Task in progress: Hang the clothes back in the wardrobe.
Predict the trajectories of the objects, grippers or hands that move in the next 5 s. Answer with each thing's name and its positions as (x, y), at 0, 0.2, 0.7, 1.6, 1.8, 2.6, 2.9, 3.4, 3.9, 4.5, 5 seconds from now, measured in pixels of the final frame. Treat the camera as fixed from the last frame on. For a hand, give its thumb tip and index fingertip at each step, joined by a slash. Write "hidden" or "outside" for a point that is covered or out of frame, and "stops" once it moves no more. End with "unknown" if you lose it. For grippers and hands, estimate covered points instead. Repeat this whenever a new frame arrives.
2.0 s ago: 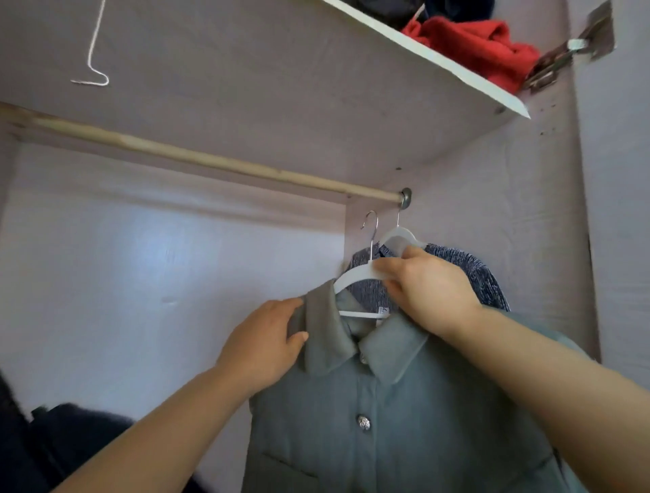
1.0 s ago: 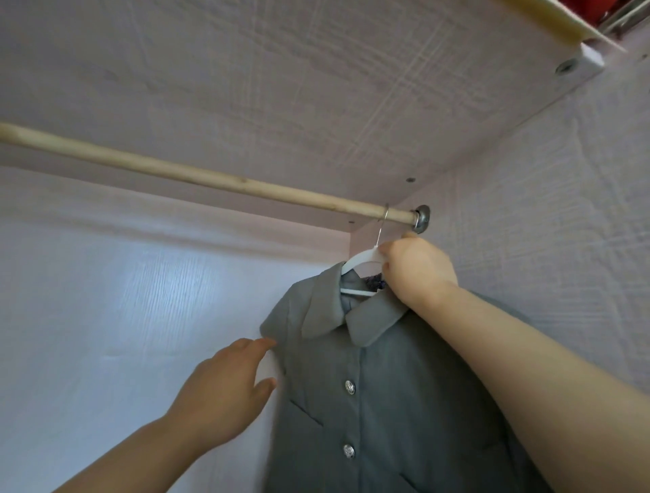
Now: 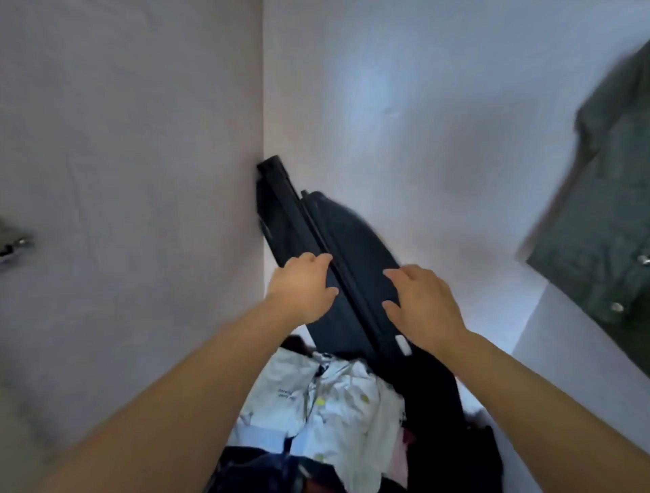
left hand: (338, 282)/(329, 248) (268, 384)/(261, 348) outside unknown
right hand: (381, 295)/(383, 262) (306, 375)/(305, 342) outside unknown

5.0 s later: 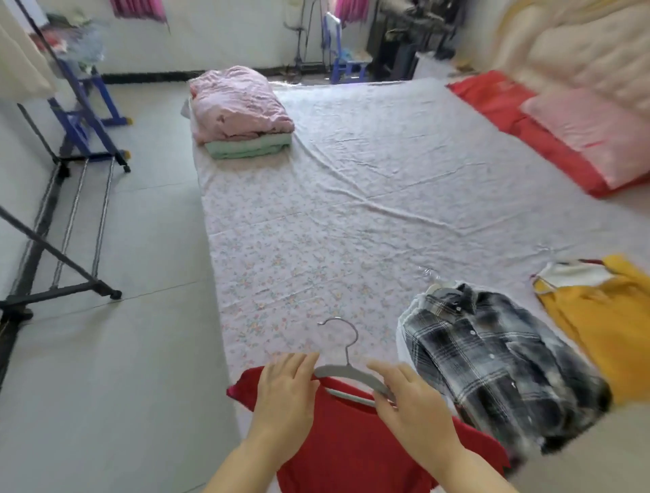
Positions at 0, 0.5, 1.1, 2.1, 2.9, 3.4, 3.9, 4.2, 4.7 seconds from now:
red T-shirt on hanger: (350, 447) outside hidden hidden hidden hidden hidden hidden hidden
left hand: (315, 383)/(321, 360) outside unknown
right hand: (375, 401)/(365, 367) outside unknown

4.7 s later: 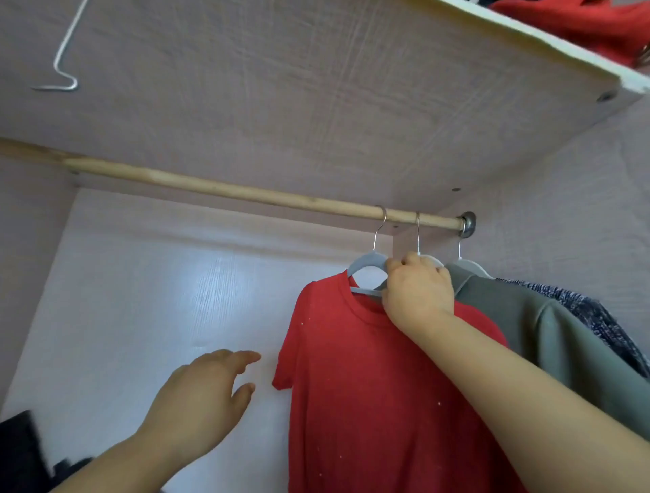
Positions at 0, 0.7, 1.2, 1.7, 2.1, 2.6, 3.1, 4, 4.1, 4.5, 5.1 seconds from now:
red T-shirt on hanger: (381, 396) (397, 477) stops
left hand: (261, 362)/(271, 325) outside unknown
right hand: (391, 283)/(391, 264) outside unknown

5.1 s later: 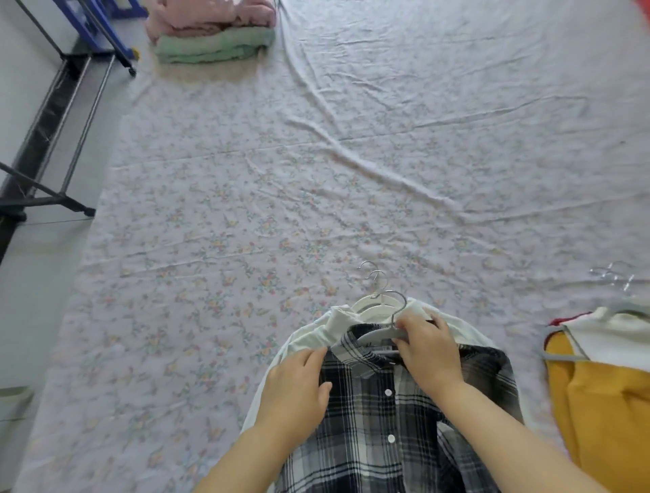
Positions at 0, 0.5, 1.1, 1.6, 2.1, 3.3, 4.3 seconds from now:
black and white plaid shirt on hanger: (384, 432) outside hidden hidden hidden hidden hidden
left hand: (333, 365)/(328, 327) outside unknown
right hand: (398, 336)/(399, 330) outside unknown

